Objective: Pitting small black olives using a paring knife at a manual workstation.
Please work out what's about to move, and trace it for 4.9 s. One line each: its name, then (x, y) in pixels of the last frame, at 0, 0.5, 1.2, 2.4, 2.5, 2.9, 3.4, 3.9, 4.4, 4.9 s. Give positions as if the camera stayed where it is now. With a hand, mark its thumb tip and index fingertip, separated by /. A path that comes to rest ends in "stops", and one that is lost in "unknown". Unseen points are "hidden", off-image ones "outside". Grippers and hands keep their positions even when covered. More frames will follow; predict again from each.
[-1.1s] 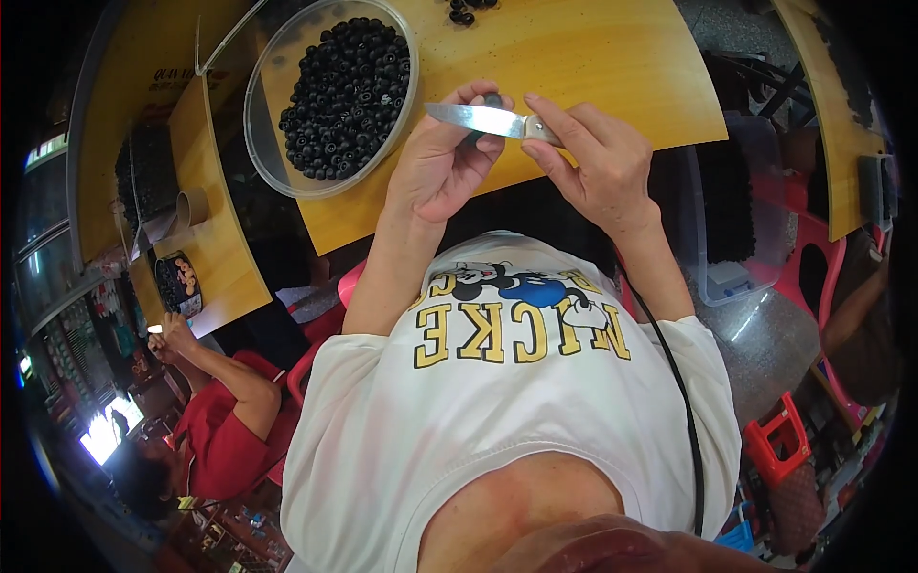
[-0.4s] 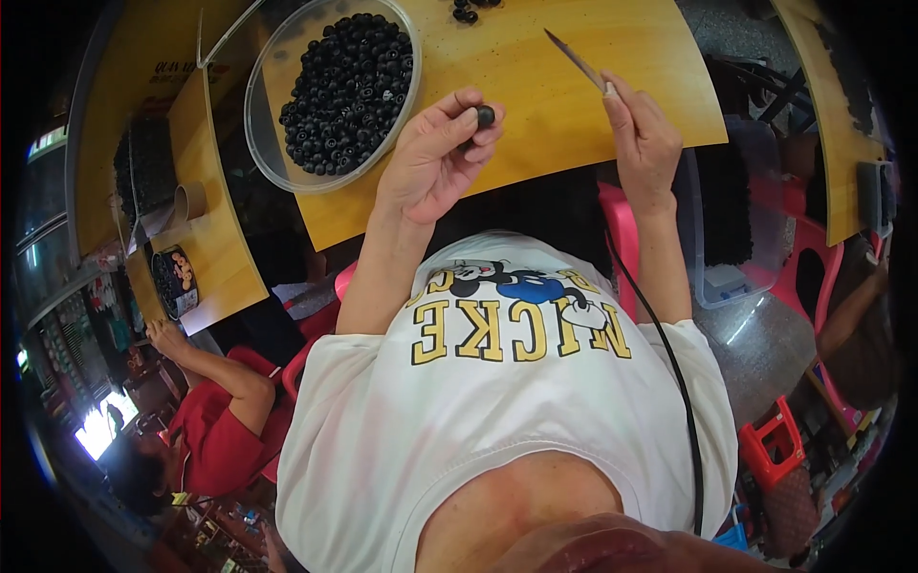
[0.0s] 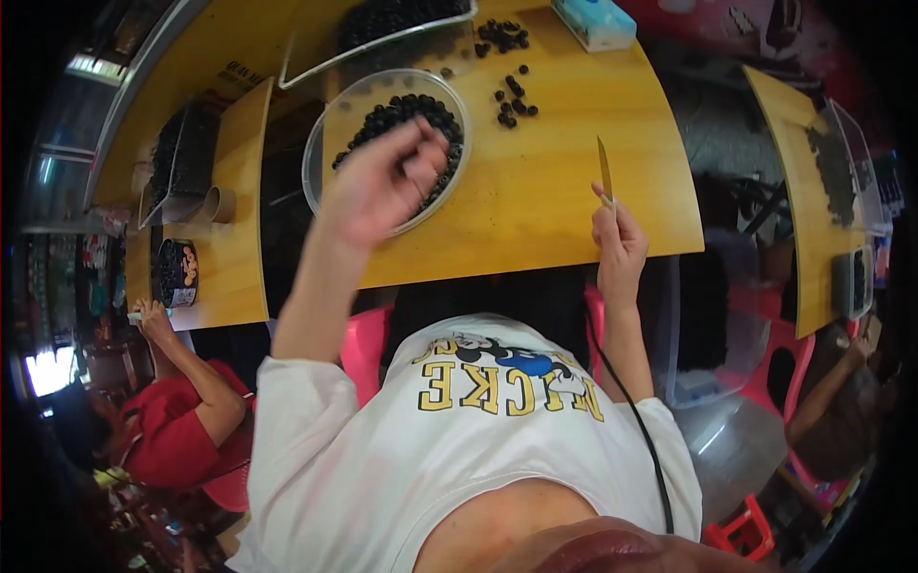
paring knife: (607, 189) (593, 186) (559, 203) (631, 156) (635, 157) (556, 201) (506, 264) (504, 264) (507, 242) (571, 182)
small black olive: hidden hidden hidden hidden hidden (510, 234) (495, 227) (489, 236) (484, 243) (478, 251)
left hand: (403, 127)/(420, 127) (471, 144)/(486, 137) (539, 157)/(544, 155) (377, 166)/(379, 152) (374, 154)/(377, 140) (492, 237)/(504, 217) (474, 238)/(487, 211) (463, 242)/(482, 221) (462, 242)/(477, 230) (456, 245)/(471, 236)
right hand: (604, 207)/(592, 190) (603, 193)/(570, 197) (565, 206)/(537, 220) (629, 165)/(603, 159) (636, 167)/(608, 158) (555, 226)/(547, 207) (518, 277)/(516, 242) (516, 278)/(514, 243) (523, 255)/(522, 226) (579, 203)/(584, 179)

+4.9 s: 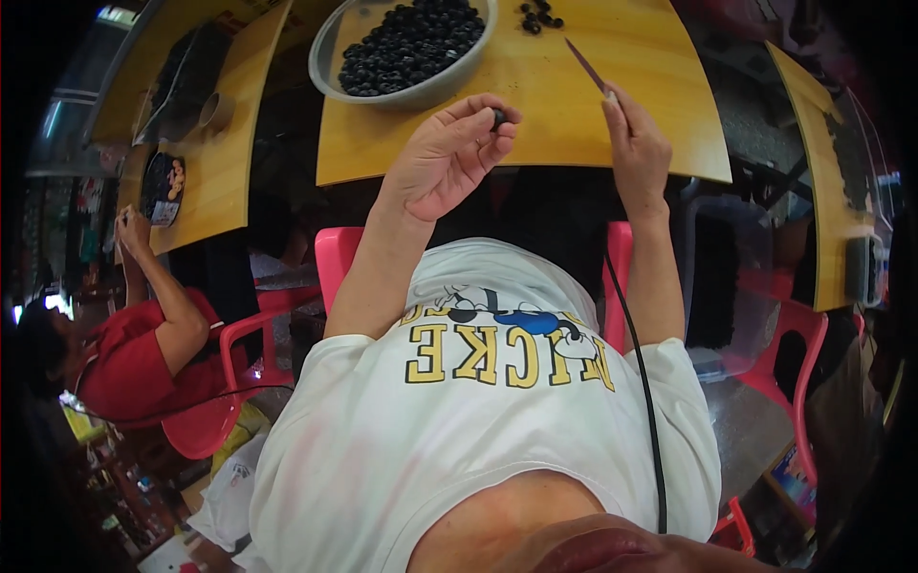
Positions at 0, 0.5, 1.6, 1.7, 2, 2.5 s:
paring knife: (600, 83) (592, 90) (529, 142) (531, 143) (532, 139) (591, 86)
small black olive: hidden hidden (511, 117) (512, 118) (511, 117) (491, 110)
left hand: (473, 108)/(492, 100) (410, 29)/(418, 21) (480, 113)/(506, 102) (481, 113)/(506, 103) (483, 115)/(503, 105) (471, 108)/(491, 94)
right hand: (607, 102)/(612, 85) (602, 104)/(604, 87) (542, 162)/(545, 117) (542, 162)/(546, 116) (544, 159)/(546, 115) (610, 105)/(610, 88)

